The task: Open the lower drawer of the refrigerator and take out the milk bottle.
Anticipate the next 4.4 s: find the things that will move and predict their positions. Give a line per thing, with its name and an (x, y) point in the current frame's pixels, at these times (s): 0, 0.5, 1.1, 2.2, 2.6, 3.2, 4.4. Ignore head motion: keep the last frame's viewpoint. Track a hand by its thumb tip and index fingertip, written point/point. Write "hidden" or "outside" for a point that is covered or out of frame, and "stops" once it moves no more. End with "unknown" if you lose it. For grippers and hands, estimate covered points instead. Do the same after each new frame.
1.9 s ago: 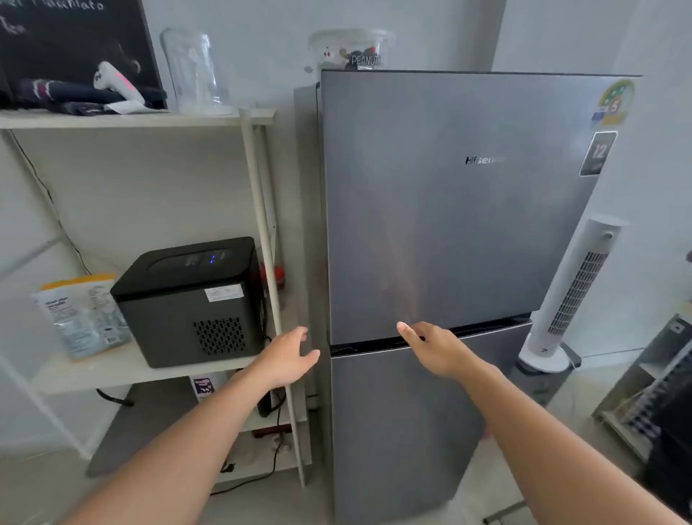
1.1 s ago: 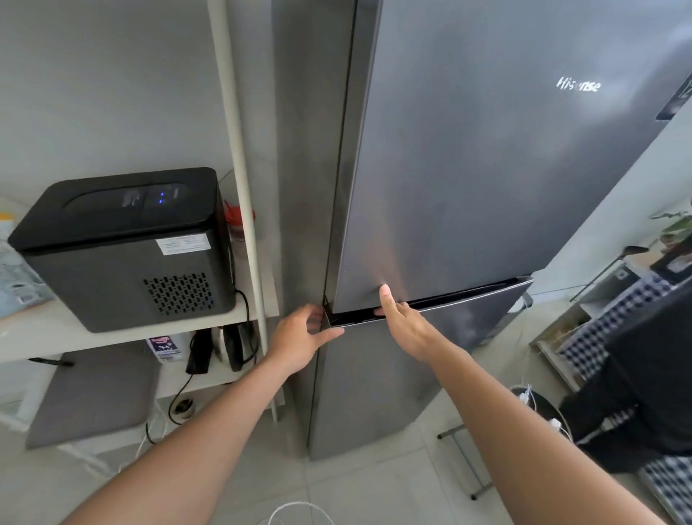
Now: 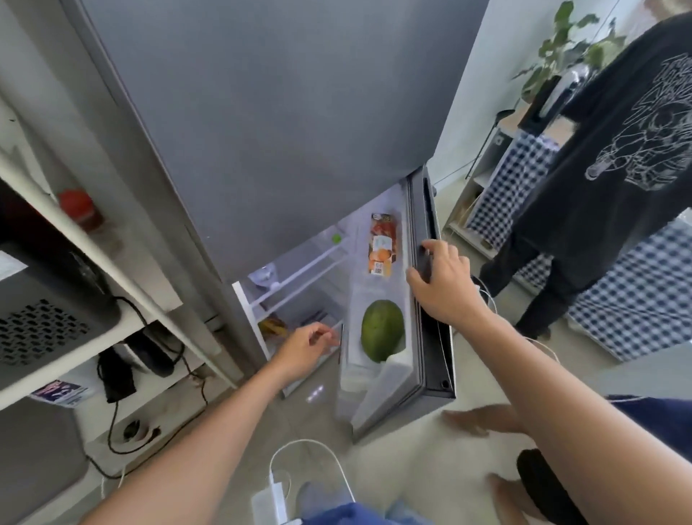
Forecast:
grey lower refrigerator door: (402, 314) (432, 308) (439, 295) (441, 297) (432, 299) (375, 308) (303, 317)
white plastic milk bottle: hidden hidden hidden (377, 341) (341, 346) (274, 368) (210, 383)
blue bottle cap: hidden hidden hidden (358, 317) (328, 320) (254, 335) (186, 350)
left hand: (327, 333)/(336, 338) (380, 361)/(381, 377) (392, 340)/(401, 351) (360, 326)/(374, 332) (321, 327)/(335, 332) (248, 339)/(270, 361) (173, 358)/(199, 374)
right hand: (410, 270)/(426, 246) (427, 276)/(455, 241) (457, 277)/(471, 241) (458, 275)/(471, 239) (443, 276)/(460, 242) (349, 270)/(399, 238) (230, 370)/(227, 318)

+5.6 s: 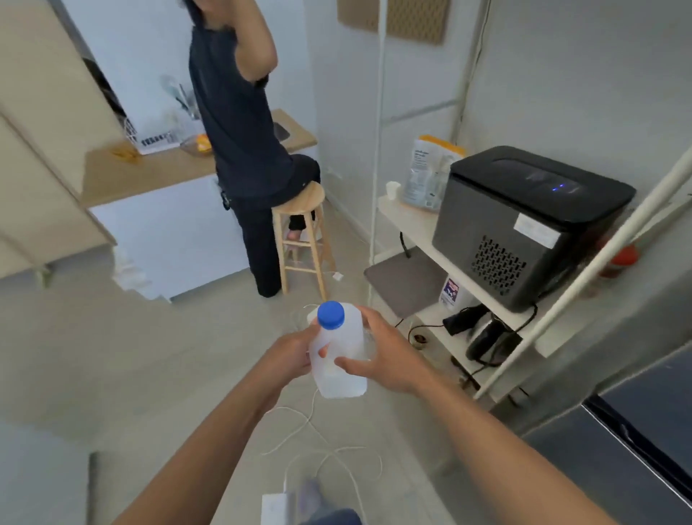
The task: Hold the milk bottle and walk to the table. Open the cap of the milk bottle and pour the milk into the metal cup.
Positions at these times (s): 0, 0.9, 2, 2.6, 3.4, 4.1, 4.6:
white plastic milk bottle: (337, 353) (86, 378) outside outside outside outside outside
blue bottle cap: (331, 315) (45, 352) outside outside hidden outside outside
left hand: (319, 318)/(331, 344) (39, 373)/(84, 377) outside outside unknown
right hand: (337, 362)/(348, 308) (79, 385)/(76, 335) outside outside outside outside outside

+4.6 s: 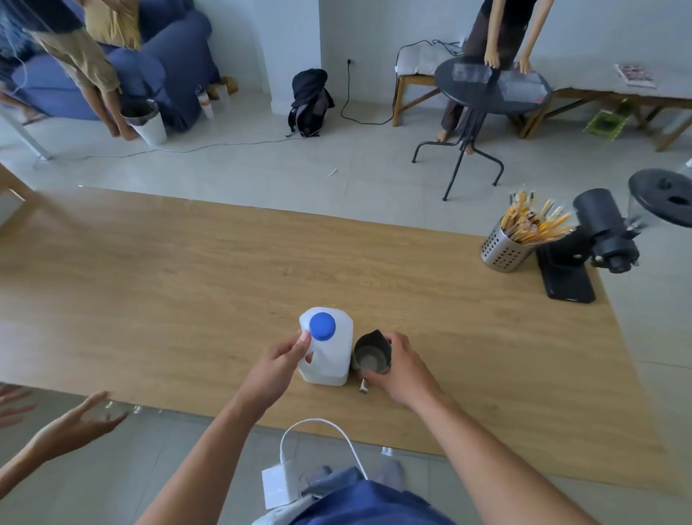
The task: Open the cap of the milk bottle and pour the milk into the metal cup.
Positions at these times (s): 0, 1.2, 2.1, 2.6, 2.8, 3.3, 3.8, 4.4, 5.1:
white plastic milk bottle: (327, 349) (292, 359) (296, 355) (297, 352) (297, 352) (297, 352) (293, 359) (277, 384) (259, 378)
blue bottle cap: (322, 326) (282, 329) (313, 316) (398, 367) (396, 377) (397, 380) stops
metal cup with spout: (372, 355) (333, 368) (333, 368) (333, 368) (333, 368) (333, 368) (339, 360) (347, 368) (346, 373)
left hand: (304, 330)/(311, 357) (268, 329)/(290, 354) (267, 330)/(290, 357) (271, 332)/(275, 372) (269, 333)/(274, 370) (267, 334)/(279, 365) (270, 334)/(277, 379) (284, 347)/(254, 379) (309, 364)/(285, 371)
right hand: (362, 372)/(382, 338) (276, 314)/(315, 327) (315, 329)/(315, 309) (393, 373)/(403, 364) (390, 383)/(402, 372) (373, 348)/(393, 342) (339, 370)/(365, 341) (342, 373)/(369, 346) (337, 380)/(365, 354)

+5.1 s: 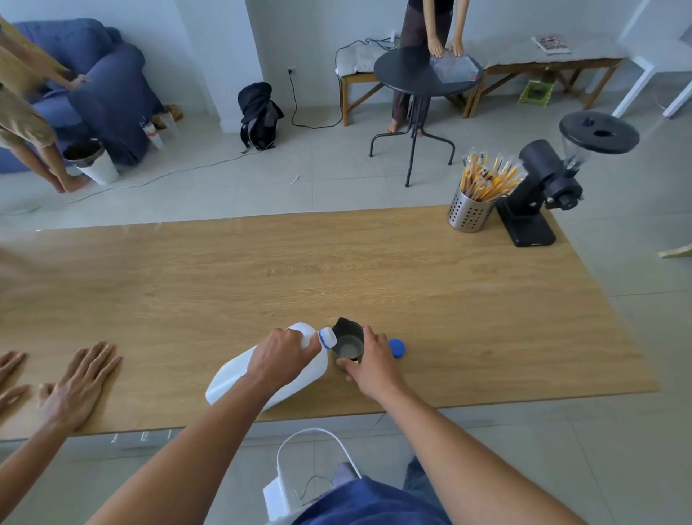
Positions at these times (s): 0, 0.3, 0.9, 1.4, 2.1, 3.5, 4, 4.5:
white plastic milk bottle: (265, 368) (260, 361) (255, 352) stops
left hand: (310, 346)/(289, 355) (281, 356)/(311, 336) (297, 334)/(313, 321) (301, 332)/(309, 321) (321, 321)/(302, 331) (307, 326)/(310, 321) (319, 320)/(299, 342) (322, 319)/(302, 341)

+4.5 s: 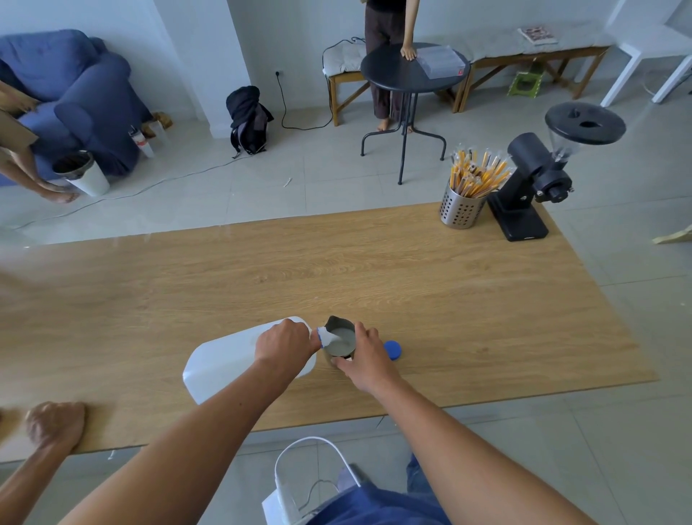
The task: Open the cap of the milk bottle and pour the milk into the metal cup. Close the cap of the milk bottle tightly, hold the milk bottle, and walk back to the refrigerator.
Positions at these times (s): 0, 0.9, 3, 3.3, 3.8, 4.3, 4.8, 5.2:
white plastic milk bottle: (245, 359) (245, 360) (261, 365) (277, 351) (284, 343) stops
left hand: (314, 326)/(294, 349) (316, 326)/(297, 349) (286, 337)/(289, 314) (280, 307)/(257, 335) (260, 322)/(256, 364) stops
right hand: (334, 355)/(357, 322) (335, 354)/(358, 320) (336, 352)/(361, 316) (336, 354)/(359, 319) (329, 355)/(359, 319) (323, 348)/(353, 333) (378, 351)/(386, 337) (394, 363)/(387, 354)

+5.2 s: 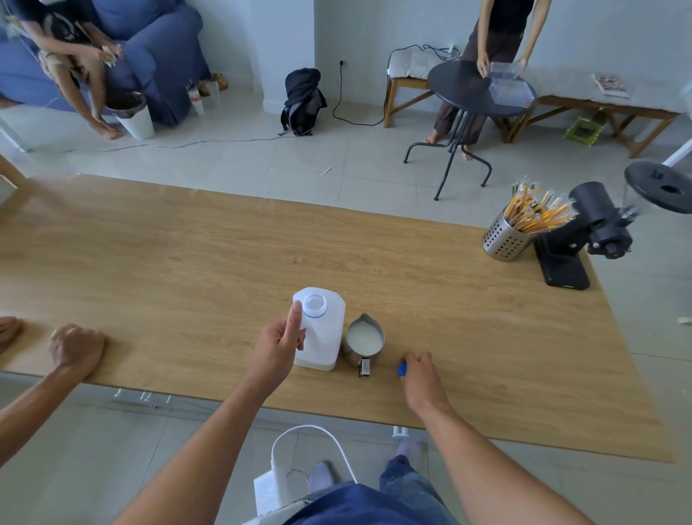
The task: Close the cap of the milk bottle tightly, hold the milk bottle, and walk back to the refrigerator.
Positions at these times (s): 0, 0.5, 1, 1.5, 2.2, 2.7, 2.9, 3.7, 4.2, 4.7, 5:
white plastic milk bottle: (319, 330) (319, 331) (315, 338) (317, 337) (310, 339) (313, 339) (315, 346) (351, 448) outside outside outside
blue bottle cap: (403, 369) (367, 285) (313, 303) (314, 306) (314, 302) (314, 299) (316, 308) (346, 406) (391, 481) (446, 488) (462, 519)
left hand: (299, 305)/(291, 344) (300, 305)/(287, 346) (297, 306)/(288, 348) (299, 306)/(288, 348) (295, 304)/(288, 346) (300, 307)/(287, 347) (303, 315)/(291, 356) (329, 400)/(331, 441) (362, 467)/(396, 493) (424, 469)/(442, 488) (440, 493)/(456, 520)
right hand: (410, 376)/(405, 365) (362, 284)/(369, 282) (309, 308)/(319, 291) (336, 304)/(303, 297) (302, 286)/(329, 290) (305, 290)/(335, 309) (301, 302)/(322, 296) (350, 434)/(369, 375) (414, 521)/(408, 460) outside/(464, 485) outside

